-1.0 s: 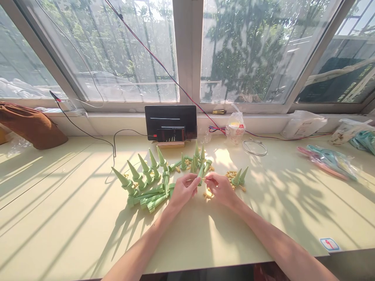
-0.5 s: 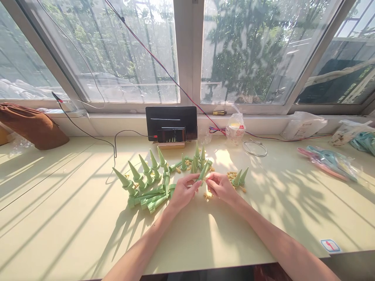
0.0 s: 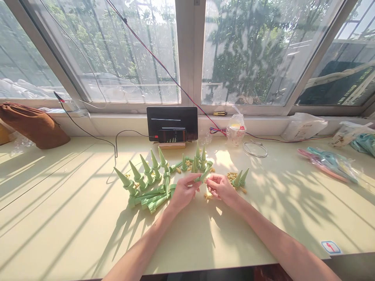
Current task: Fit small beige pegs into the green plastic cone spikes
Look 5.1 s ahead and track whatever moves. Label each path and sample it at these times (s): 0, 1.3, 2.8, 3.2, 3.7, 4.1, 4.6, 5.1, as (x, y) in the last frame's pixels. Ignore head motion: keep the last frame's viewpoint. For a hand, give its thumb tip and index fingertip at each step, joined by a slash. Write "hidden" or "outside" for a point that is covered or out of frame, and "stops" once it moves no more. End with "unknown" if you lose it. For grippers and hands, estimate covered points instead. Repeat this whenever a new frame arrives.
green plastic cone spike: (204, 175) (198, 184) (203, 177) (202, 175) (199, 179) (199, 178) (201, 175) (204, 175)
left hand: (202, 183)/(204, 176) (200, 176)/(202, 184) (202, 179)/(202, 180) (201, 179)/(201, 177) (195, 172)/(195, 186) (199, 176)/(197, 186) (200, 178)/(200, 185) (201, 179)/(204, 178)

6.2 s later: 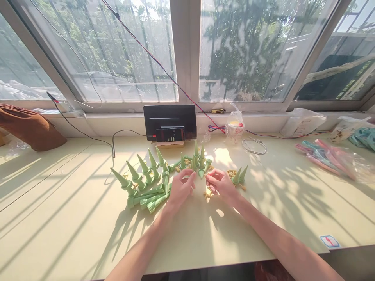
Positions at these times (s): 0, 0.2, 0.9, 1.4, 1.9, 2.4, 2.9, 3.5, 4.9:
left hand: (198, 173)/(197, 175) (199, 174)/(199, 183) (201, 177)/(202, 181) (201, 178)/(202, 181) (198, 175)/(198, 180) (198, 174)/(197, 185) (200, 176)/(202, 182) (200, 179)/(203, 179) (202, 178)/(206, 178)
right hand: (206, 175)/(211, 180) (205, 178)/(209, 182) (202, 181)/(208, 185) (206, 183)/(209, 184) (205, 177)/(209, 182) (204, 185)/(204, 190) (204, 188)/(205, 192) (201, 187)/(207, 190) (201, 181)/(208, 187)

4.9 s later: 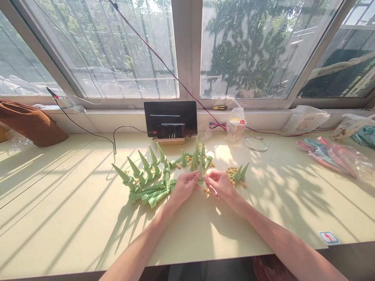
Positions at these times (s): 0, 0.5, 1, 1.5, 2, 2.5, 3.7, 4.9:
green plastic cone spike: (200, 174) (201, 174) (200, 176) (202, 175) (202, 175) (201, 173) (192, 166) (188, 174)
left hand: (202, 174)/(207, 175) (202, 175)/(207, 178) (203, 175)/(208, 177) (205, 174)/(211, 182) (204, 175)/(208, 183) (203, 174)/(207, 180) (192, 172)/(192, 172) (191, 177)/(188, 165)
right hand: (202, 178)/(208, 184) (203, 178)/(208, 185) (204, 182)/(209, 187) (205, 182)/(208, 187) (205, 182)/(210, 190) (203, 181)/(205, 185) (209, 172)/(207, 173) (211, 172)/(208, 173)

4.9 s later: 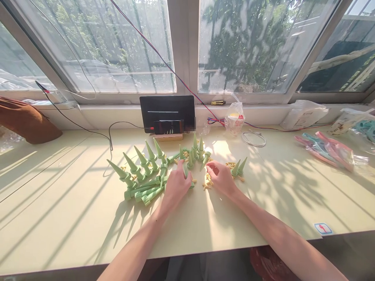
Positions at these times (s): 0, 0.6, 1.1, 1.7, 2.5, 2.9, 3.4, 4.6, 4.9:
green plastic cone spike: (186, 170) hidden hidden (178, 166) stops
green plastic cone spike: hidden (191, 186) (191, 186) (191, 186) (190, 179) (190, 178) (191, 177) (191, 180) (191, 180)
left hand: (189, 173)/(186, 161) (191, 167)/(194, 165) (186, 166)/(191, 163) (183, 164)/(184, 162) (193, 173)/(192, 176) (192, 172)/(192, 177) (194, 170)/(193, 178) (201, 178)/(204, 175) (203, 178)/(204, 175)
right hand: (208, 167)/(206, 169) (209, 167)/(206, 169) (209, 167)/(207, 169) (211, 166)/(208, 167) (209, 171)/(205, 174) (209, 172)/(206, 176) (209, 172)/(205, 175) (204, 169)/(199, 171) (203, 169)/(201, 171)

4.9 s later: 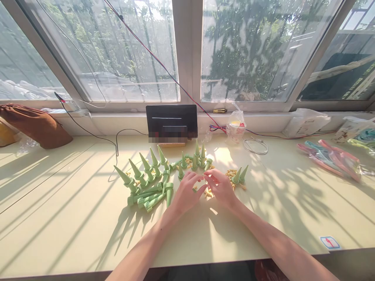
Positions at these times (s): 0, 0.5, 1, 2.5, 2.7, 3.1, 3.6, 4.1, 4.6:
green plastic cone spike: (195, 189) (195, 189) (195, 189) (192, 186) (193, 185) (196, 187) (196, 180) stops
left hand: (205, 185)/(206, 182) (200, 179)/(203, 182) (198, 177)/(202, 180) (199, 182)/(194, 189) (200, 183)/(194, 189) (202, 185)/(198, 187) (200, 181)/(201, 172) (198, 180)/(199, 168) (199, 180)/(202, 172)

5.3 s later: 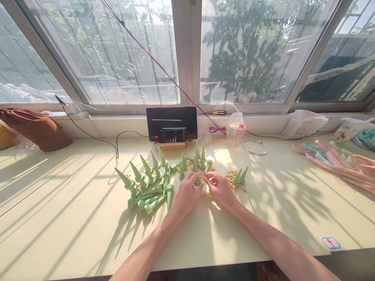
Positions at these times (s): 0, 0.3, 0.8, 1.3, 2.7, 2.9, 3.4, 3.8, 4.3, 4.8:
right hand: (205, 178)/(203, 177) (205, 178)/(203, 177) (205, 177)/(203, 178) (206, 176)/(206, 184) (204, 177)/(205, 183) (205, 176)/(211, 187) (204, 179)/(203, 180) stops

